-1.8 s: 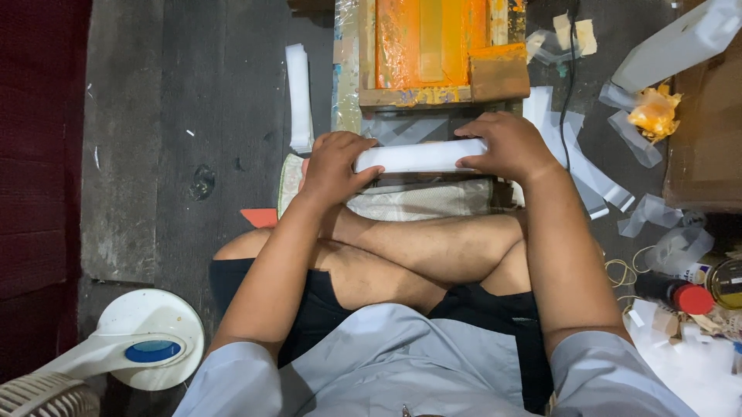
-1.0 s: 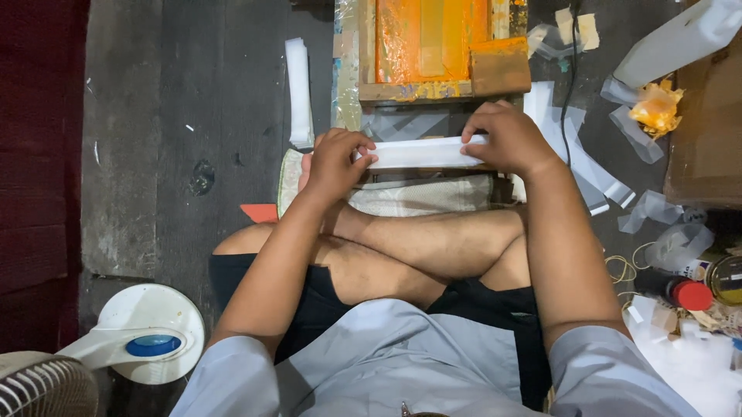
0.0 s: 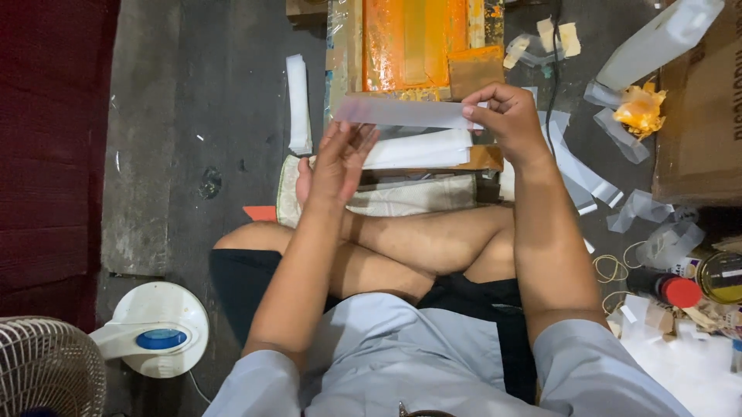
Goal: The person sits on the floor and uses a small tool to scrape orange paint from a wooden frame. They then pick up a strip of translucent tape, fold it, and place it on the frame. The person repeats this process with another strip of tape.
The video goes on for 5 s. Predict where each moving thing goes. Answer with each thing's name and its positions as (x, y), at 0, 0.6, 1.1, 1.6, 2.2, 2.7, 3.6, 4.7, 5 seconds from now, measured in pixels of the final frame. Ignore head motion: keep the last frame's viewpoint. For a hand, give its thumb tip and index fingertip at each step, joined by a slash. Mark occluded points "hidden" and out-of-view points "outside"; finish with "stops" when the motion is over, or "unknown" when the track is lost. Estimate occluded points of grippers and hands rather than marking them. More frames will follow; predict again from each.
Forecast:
translucent plastic strip with white end: (408, 112) (395, 117) (404, 112) (412, 106) (411, 103) (435, 101) (463, 108) (406, 108) (405, 104)
left hand: (345, 126)/(351, 115) (450, 111)/(442, 87) (417, 107)/(417, 88) (368, 98)/(381, 105) (340, 105)/(347, 99) (360, 111)/(368, 103) (388, 122)/(396, 114) (340, 119)/(338, 116) (340, 120)/(338, 120)
right hand: (462, 111)/(465, 101) (446, 117)/(447, 106) (457, 106)/(460, 97) (466, 102)/(470, 92) (469, 96)/(468, 91) (440, 120)/(434, 77) (442, 104)/(428, 84) (461, 92)/(457, 81) (463, 92)/(466, 81)

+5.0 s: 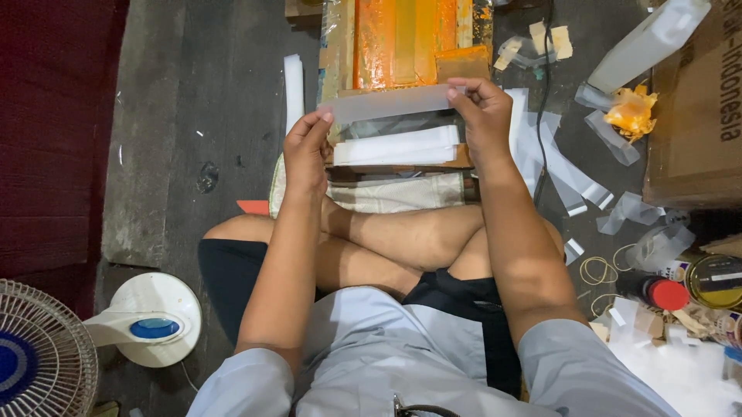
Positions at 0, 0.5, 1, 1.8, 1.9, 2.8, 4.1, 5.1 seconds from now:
left hand: (328, 117)/(327, 116) (336, 118)/(331, 115) (333, 119)/(325, 120) (332, 118)/(322, 122) (332, 118)/(322, 121) (327, 113)/(310, 101) (433, 80)/(440, 61) (342, 91)/(352, 70)
right hand: (448, 91)/(451, 80) (453, 94)/(449, 86) (443, 102)/(448, 92) (444, 100)/(450, 86) (444, 100)/(449, 85) (451, 100)/(453, 85) (450, 95)/(454, 84) (465, 92)/(465, 78)

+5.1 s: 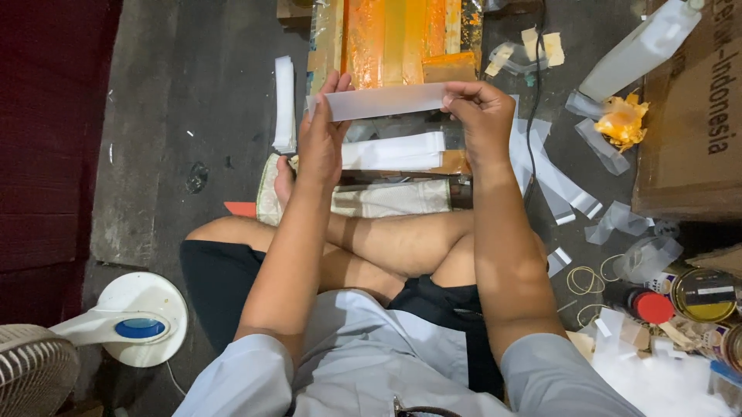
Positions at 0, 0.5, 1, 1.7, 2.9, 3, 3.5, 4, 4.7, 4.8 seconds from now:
translucent plastic strip with white end: (385, 102) (392, 104) (418, 116) (421, 129) (392, 112) (392, 111) (374, 105) (380, 105) stops
left hand: (320, 95)/(334, 74) (311, 101)/(334, 79) (339, 107)/(356, 81) (374, 117)/(376, 91) (313, 100)/(317, 74) (312, 99)/(317, 75) (297, 102)/(314, 84) (307, 103)/(324, 99) (319, 109)/(317, 119) (320, 110)/(317, 118)
right hand: (446, 99)/(447, 84) (453, 98)/(461, 64) (408, 129)/(397, 82) (385, 126)/(376, 88) (403, 107)/(386, 84) (401, 106)/(384, 92) (415, 88)/(405, 98) (425, 90)/(415, 100) (432, 88)/(422, 104) (432, 89)/(422, 105)

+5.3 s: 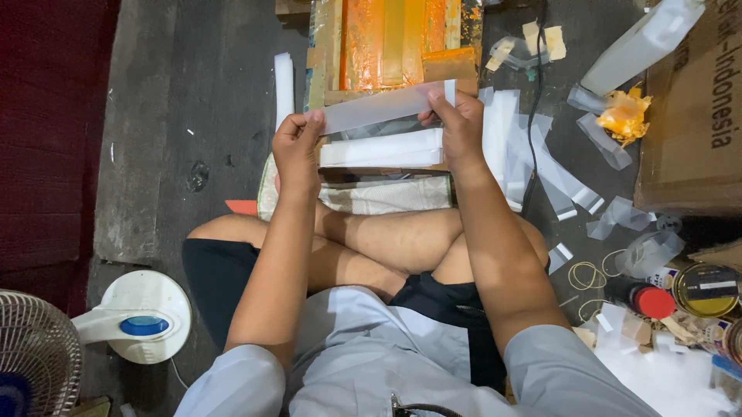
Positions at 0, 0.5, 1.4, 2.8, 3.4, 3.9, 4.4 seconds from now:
left hand: (320, 112)/(317, 120) (319, 113)/(317, 123) (318, 113)/(314, 124) (318, 121)/(317, 110) stops
right hand: (432, 91)/(425, 104) (431, 90)/(423, 105) (428, 92)/(423, 107) (434, 92)/(428, 82) (435, 93)/(430, 81) (437, 95)/(433, 87) (438, 94)/(437, 88)

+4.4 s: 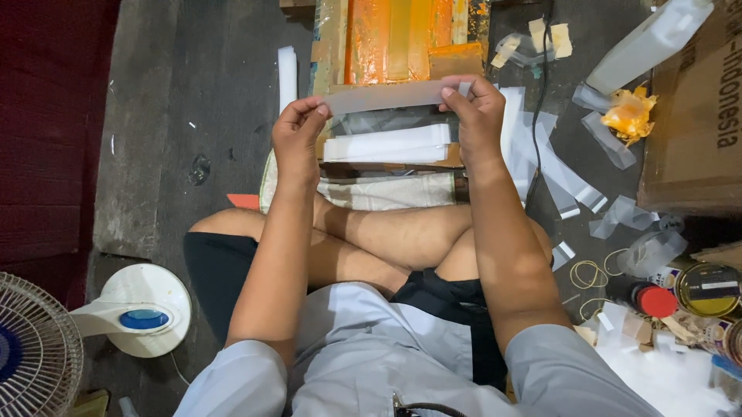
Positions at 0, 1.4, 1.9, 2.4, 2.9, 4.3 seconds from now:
translucent plastic strip with white end: (395, 96) (335, 119) (345, 139) (374, 111) (394, 74) hidden
wooden screen frame with orange paint: (401, 42) (399, 39) (393, 25) outside outside (391, 43)
wooden squeegee with orange paint: (456, 61) (452, 58) (452, 21) outside outside hidden
left hand: (323, 108)/(321, 102) (339, 144)/(338, 125) (344, 152)/(346, 135) (371, 126)/(367, 110) (393, 72)/(385, 69) (278, 123)/(262, 80)
right hand: (445, 88)/(444, 83) (419, 109)/(424, 66) (427, 91)/(428, 60) (429, 14)/outside (432, 4)/outside (423, 94)/(401, 39)

